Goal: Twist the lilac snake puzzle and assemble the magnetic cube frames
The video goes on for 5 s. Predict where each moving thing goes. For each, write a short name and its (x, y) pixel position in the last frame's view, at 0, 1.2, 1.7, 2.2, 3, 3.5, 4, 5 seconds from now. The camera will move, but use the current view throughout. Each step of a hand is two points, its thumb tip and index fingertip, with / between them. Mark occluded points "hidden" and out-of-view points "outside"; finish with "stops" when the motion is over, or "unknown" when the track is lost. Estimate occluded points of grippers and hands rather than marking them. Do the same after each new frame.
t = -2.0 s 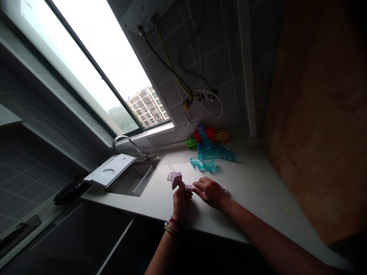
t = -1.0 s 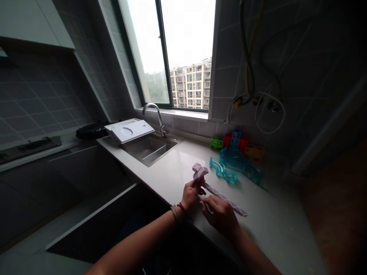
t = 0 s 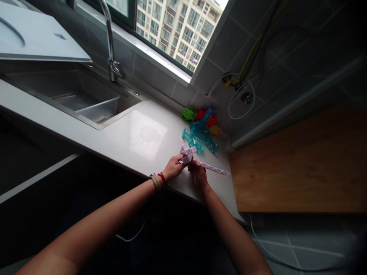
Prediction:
lilac snake puzzle: (198, 162) (196, 166) (202, 174) (194, 168) (218, 151) (218, 154) (221, 154) (216, 154)
left hand: (192, 162)/(188, 161) (196, 172)/(195, 171) (200, 178)/(207, 170) (194, 161)/(193, 166) (210, 162)/(210, 153) (209, 160)/(208, 155) (208, 157)/(207, 148) (207, 157)/(207, 145)
right hand: (196, 160)/(192, 166) (205, 162)/(197, 165) (208, 166)/(204, 163) (208, 166)/(193, 165) (215, 151)/(212, 153) (213, 152)/(211, 160) (215, 152)/(213, 158) (210, 153)/(210, 150)

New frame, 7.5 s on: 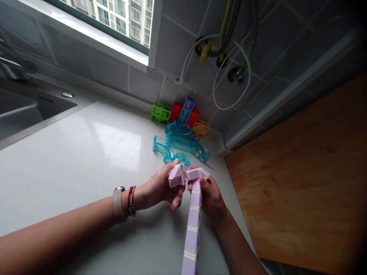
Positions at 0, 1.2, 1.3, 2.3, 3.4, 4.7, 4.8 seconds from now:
lilac snake puzzle: (196, 191) (194, 200) (195, 201) (190, 196) (196, 196) (198, 177) (198, 175)
left hand: (177, 162)/(186, 192) (188, 187)/(192, 170) (188, 188)/(191, 170) (184, 173)/(181, 172) (191, 191)/(188, 177) (189, 176)/(186, 174) (188, 173)/(185, 173)
right hand: (200, 178)/(191, 173) (194, 176)/(183, 179) (193, 177)/(181, 179) (183, 192)/(188, 179) (196, 176)/(188, 194) (201, 183)/(194, 175) (201, 183)/(195, 174)

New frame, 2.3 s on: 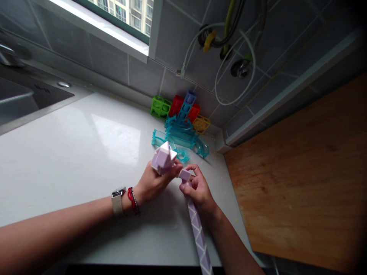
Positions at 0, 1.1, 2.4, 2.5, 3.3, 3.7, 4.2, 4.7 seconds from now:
lilac snake puzzle: (188, 189) (195, 190) (197, 172) (197, 169) (198, 177) (195, 179) (198, 182) (194, 174)
left hand: (183, 166)/(180, 166) (189, 184)/(187, 170) (188, 170)/(185, 168) (187, 167)/(184, 167) (193, 188)/(188, 179) (192, 190)/(188, 182) (193, 180)/(186, 187) (193, 185)/(183, 172)
right hand: (181, 185)/(186, 173) (195, 170)/(187, 188) (200, 177)/(193, 169) (200, 177)/(194, 168) (206, 171)/(198, 167) (207, 168)/(195, 171) (198, 193)/(196, 175) (200, 177)/(200, 176)

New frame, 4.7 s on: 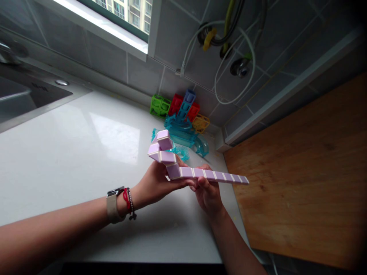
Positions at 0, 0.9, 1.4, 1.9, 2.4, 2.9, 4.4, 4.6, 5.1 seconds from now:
lilac snake puzzle: (193, 173) (203, 171) (206, 178) (201, 186) (205, 172) (209, 175) (215, 184) (211, 190) (216, 191)
left hand: (192, 184)/(182, 171) (188, 165)/(186, 167) (188, 165)/(189, 171) (183, 157)/(188, 177) (181, 156)/(187, 162) (185, 161)/(185, 166) (186, 170)/(190, 157) (187, 173)/(191, 157) (182, 156)/(186, 166)
right hand: (199, 176)/(199, 175) (192, 169)/(193, 165) (191, 180)/(196, 166) (189, 188)/(195, 177) (204, 177)/(204, 164) (199, 177)/(199, 165) (195, 175)/(194, 166) (189, 178)/(192, 162) (188, 182)/(184, 169)

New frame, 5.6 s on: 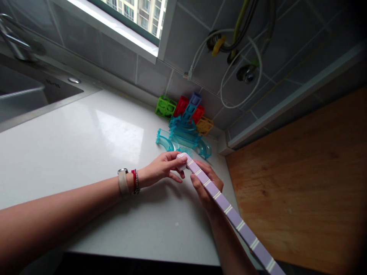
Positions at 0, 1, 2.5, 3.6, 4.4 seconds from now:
left hand: (188, 159)/(189, 165) (190, 165)/(192, 167) (188, 168)/(194, 154) (190, 169)/(190, 164) (188, 163)/(187, 163)

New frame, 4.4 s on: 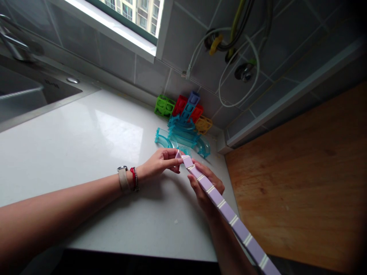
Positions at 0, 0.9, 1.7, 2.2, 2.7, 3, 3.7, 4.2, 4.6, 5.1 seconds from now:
lilac snake puzzle: (214, 194) (213, 196) (209, 189) (208, 192) (209, 190) (210, 188) (213, 193) (206, 197) (205, 199) (205, 202)
left hand: (186, 162)/(186, 162) (183, 159)/(177, 170) (185, 159)/(184, 171) (186, 163)/(186, 168) (184, 157)/(188, 162) (184, 158)/(186, 164) (187, 161)/(188, 159) (186, 158)/(185, 162) (185, 159)/(186, 159) (188, 160)/(179, 163)
right hand: (190, 177)/(195, 165) (185, 180)/(187, 169) (186, 179)/(188, 169) (188, 179)/(189, 170) (187, 178)/(190, 169) (186, 178)/(189, 169) (190, 176)/(192, 166) (185, 178)/(190, 165) (186, 177)/(189, 167) (186, 179)/(187, 172)

